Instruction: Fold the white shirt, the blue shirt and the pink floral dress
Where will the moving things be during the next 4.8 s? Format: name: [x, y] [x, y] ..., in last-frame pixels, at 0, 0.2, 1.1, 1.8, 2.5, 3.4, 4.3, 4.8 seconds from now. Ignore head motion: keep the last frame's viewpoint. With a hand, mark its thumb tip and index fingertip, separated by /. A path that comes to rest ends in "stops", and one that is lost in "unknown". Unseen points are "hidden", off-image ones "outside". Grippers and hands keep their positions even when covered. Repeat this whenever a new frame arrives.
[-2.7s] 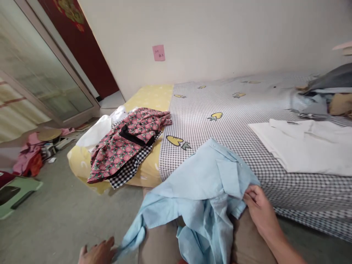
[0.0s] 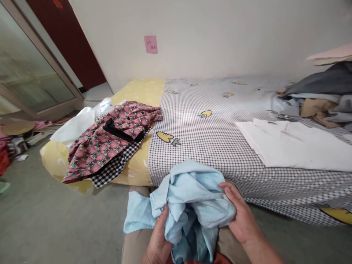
light blue shirt: [190, 202] [188, 203] [188, 204] [190, 207] [191, 208] [187, 211] [251, 184] [185, 138]
left hand: [169, 205]/[174, 201] [170, 204]/[175, 200] [175, 203]/[178, 202] [171, 200]/[180, 200] [173, 200]/[180, 205] [175, 201]/[182, 202] [113, 202]/[126, 177] unknown
right hand: [224, 187]/[219, 186] [222, 193]/[206, 189] [209, 189]/[206, 184] [211, 184]/[203, 185] [210, 183]/[201, 187] [194, 213]/[189, 196] [342, 117]/[339, 122] [283, 72]/[276, 70]

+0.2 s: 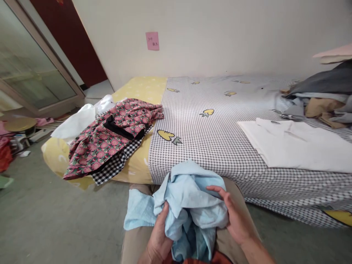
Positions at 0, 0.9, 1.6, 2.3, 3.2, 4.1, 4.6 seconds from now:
light blue shirt: [188, 202] [189, 202] [190, 205] [191, 206] [188, 209] [254, 183] [186, 137]
left hand: [170, 201]/[175, 198] [175, 201]/[179, 200] [171, 198]/[180, 198] [173, 198]/[181, 203] [175, 199]/[182, 200] [113, 199]/[127, 174] unknown
right hand: [223, 192]/[207, 187] [210, 188]/[206, 183] [212, 183]/[204, 183] [211, 182]/[202, 186] [194, 211]/[189, 194] outside/[350, 120] [291, 68]/[283, 66]

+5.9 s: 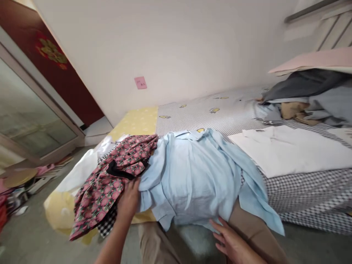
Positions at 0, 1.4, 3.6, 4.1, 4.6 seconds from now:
light blue shirt: [197, 176] [196, 179] [193, 175] [190, 170] [193, 166]
left hand: [137, 189]/[140, 179] [162, 195]/[165, 187] [141, 151]/[134, 149] [176, 162]/[175, 155] [168, 156]/[165, 151]
right hand: [212, 219]/[212, 215] [205, 223]/[203, 215] [198, 165]/[194, 158] [196, 159]/[194, 156] [215, 138]/[209, 131]

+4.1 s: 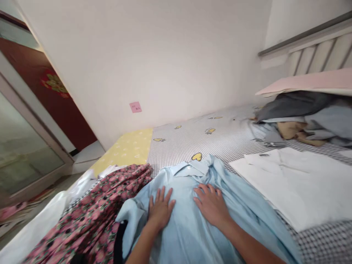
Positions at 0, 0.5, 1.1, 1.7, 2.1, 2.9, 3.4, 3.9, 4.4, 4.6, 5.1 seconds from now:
light blue shirt: [190, 214] [193, 208] [187, 199] [191, 207] [188, 205] [182, 201] [180, 202] [178, 203] [181, 201] [183, 198] [180, 193]
left hand: [172, 202]/[171, 190] [162, 192]/[159, 184] [162, 194]/[159, 186] [159, 196]/[159, 189] [148, 188]/[145, 192] [131, 176]/[134, 177] [135, 174]/[133, 178] [133, 179]/[136, 180] [155, 188]/[158, 182] [152, 194]/[149, 186] [151, 195]/[149, 186]
right hand: [196, 198]/[194, 191] [217, 168]/[208, 158] [196, 165]/[193, 155] [209, 192]/[207, 183] [209, 191]/[205, 182] [205, 187]/[202, 177] [201, 183]/[201, 174] [202, 188]/[197, 176] [200, 179]/[200, 170] [203, 173]/[206, 166] [185, 154]/[184, 148]

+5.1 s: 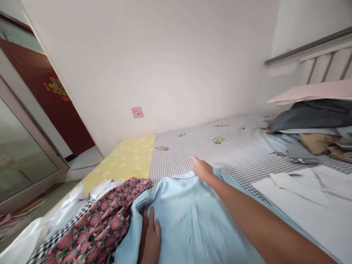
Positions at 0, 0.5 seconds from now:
right hand: [195, 168]/[192, 160] [190, 185]/[189, 167]

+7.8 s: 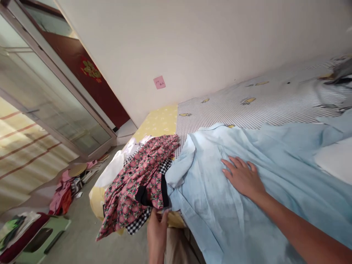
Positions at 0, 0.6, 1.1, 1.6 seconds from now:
light blue shirt: [234, 191] [234, 183] [231, 178] [238, 178]
left hand: [166, 207]/[162, 210] [180, 175]/[172, 167] unknown

